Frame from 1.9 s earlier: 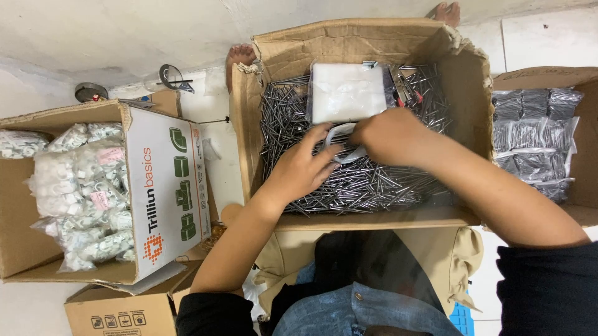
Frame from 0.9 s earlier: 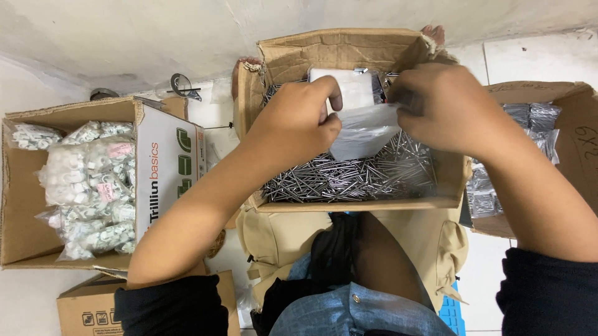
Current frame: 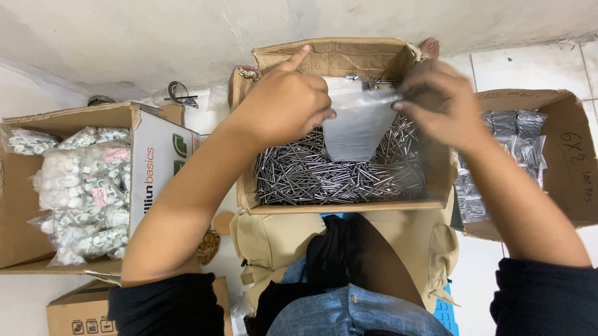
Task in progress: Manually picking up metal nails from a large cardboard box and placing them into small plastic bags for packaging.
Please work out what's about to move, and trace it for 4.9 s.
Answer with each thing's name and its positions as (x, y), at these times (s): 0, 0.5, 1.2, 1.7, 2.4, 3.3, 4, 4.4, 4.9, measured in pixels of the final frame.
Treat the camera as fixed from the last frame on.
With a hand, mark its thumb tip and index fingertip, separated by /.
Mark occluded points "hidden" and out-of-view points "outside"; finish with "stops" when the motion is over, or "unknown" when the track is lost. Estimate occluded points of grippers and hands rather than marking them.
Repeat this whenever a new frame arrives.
clear plastic bag filled with nails: (358, 126) (355, 105) (358, 108) (351, 121) (351, 123) (352, 125) (352, 122) (351, 124) (349, 126)
left hand: (331, 112)/(322, 111) (341, 118)/(334, 113) (337, 103)/(338, 96) (323, 103)/(332, 110) (331, 106)/(329, 98) (330, 110)/(334, 109) (329, 105)/(327, 89) (323, 109)/(330, 112) (325, 108)/(331, 105)
right hand: (399, 104)/(403, 97) (358, 106)/(364, 99) (371, 109)/(378, 96) (387, 110)/(377, 114) (370, 112)/(375, 102) (376, 115)/(377, 112) (374, 115)/(379, 97) (384, 116)/(375, 114) (379, 115)/(374, 111)

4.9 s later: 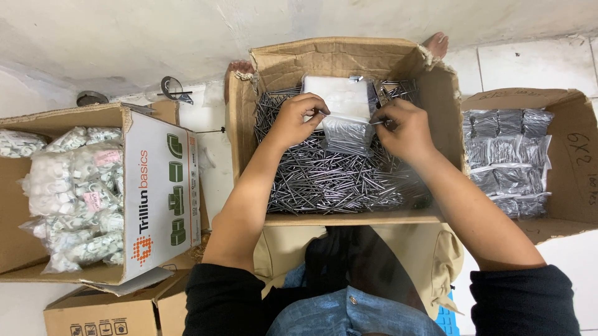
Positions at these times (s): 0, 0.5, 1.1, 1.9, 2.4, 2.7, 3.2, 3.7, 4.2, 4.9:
small metal stapler with red tip: hidden hidden hidden (383, 65) (349, 97) (346, 99) (344, 98) (370, 74) (366, 88) (366, 88)
left hand: (322, 115)/(328, 112) (325, 127)/(327, 121) (336, 124)/(339, 120) (334, 124)/(335, 120) (333, 123)/(334, 120) (334, 123)/(334, 119) (345, 132)/(340, 122) (335, 130)/(331, 114) (330, 123)/(334, 117) (327, 149)/(332, 128)
right hand: (380, 123)/(375, 118) (375, 132)/(373, 126) (376, 127)/(374, 119) (388, 80)/(395, 74) (355, 121)/(360, 104) (354, 122)/(358, 106) (352, 120)/(354, 106) (378, 91)/(389, 74) (358, 126)/(360, 122) (347, 152)/(346, 131)

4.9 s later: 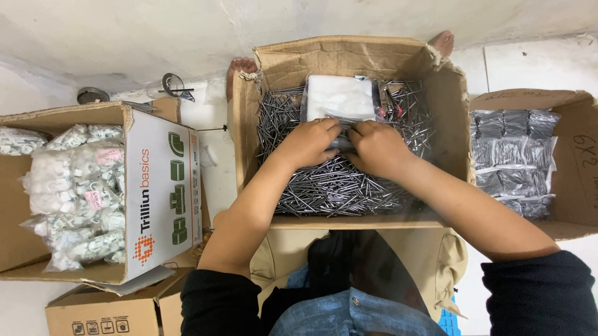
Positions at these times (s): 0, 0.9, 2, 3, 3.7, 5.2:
clear plastic bag filled with nails: (344, 135) (357, 125) (373, 113) (354, 108) (352, 106) hidden
left hand: (333, 152)/(338, 130) (336, 136)/(343, 112) (359, 125)/(362, 122) (354, 145)/(350, 122) (346, 141)/(354, 113) (308, 105)/(308, 88)
right hand: (353, 155)/(353, 134) (378, 130)/(363, 116) (385, 114)/(385, 113) (364, 132)/(368, 97) (353, 122)/(363, 99) (329, 95)/(326, 93)

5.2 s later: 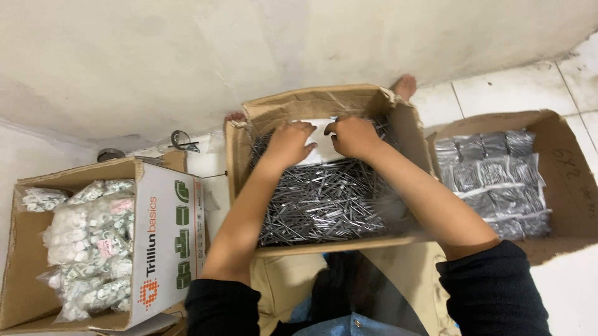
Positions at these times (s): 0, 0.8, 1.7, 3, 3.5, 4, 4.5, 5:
thin clear plastic bag: (320, 138) (337, 136) (358, 127) (350, 130) (342, 119) (341, 122) (338, 127) (337, 120)
left hand: (314, 146)/(314, 129) (336, 161)/(335, 123) (340, 153)/(335, 117) (328, 127)/(324, 127) (292, 108)/(290, 101) (361, 142)/(348, 121) (328, 125)/(319, 115) (330, 122)/(330, 116)
right hand: (334, 138)/(331, 135) (332, 141)/(333, 139) (375, 100)/(377, 99) (372, 100)/(389, 75) (397, 113)/(395, 94) (341, 143)/(338, 104) (353, 128)/(354, 104) (347, 129)/(351, 109)

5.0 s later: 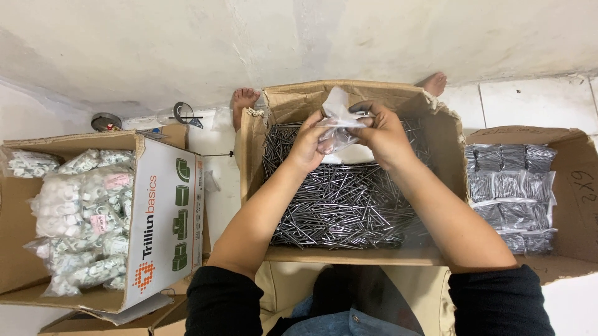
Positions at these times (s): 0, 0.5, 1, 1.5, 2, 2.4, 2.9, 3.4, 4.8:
thin clear plastic bag: (340, 119) (350, 129) (336, 119) (346, 117) (348, 129) (342, 134) (333, 132) (343, 148) (335, 154)
left hand: (333, 122)/(333, 115) (348, 156)/(342, 119) (320, 132)/(315, 122) (328, 129)/(326, 128) (341, 127)/(340, 126) (331, 117)/(327, 126) (311, 143)/(314, 128) (344, 164)/(344, 153) (325, 167)/(335, 161)
right hand: (351, 129)/(355, 109) (365, 120)/(366, 99) (354, 126)/(363, 98) (373, 120)/(374, 106) (353, 118)/(356, 118) (351, 119)/(358, 123) (348, 142)/(336, 138) (365, 150)/(355, 145) (351, 156)/(346, 149)

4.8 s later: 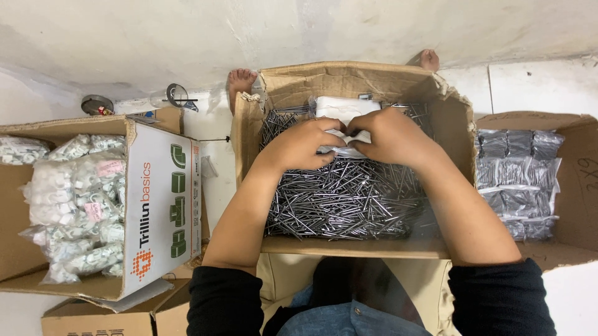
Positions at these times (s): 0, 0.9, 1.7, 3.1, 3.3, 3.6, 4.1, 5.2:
thin clear plastic bag: (343, 143) (349, 145) (351, 151) (352, 159) (355, 159) stops
left hand: (332, 156)/(342, 150) (328, 156)/(336, 151) (333, 165)/(344, 158) (334, 172)/(345, 170) stops
right hand: (359, 145)/(355, 137) (378, 172)/(383, 157) (377, 154)/(367, 146) (367, 159)/(354, 146) (381, 149)/(371, 145) (391, 156)/(397, 152) (395, 149)/(395, 147) (401, 153)/(403, 152)

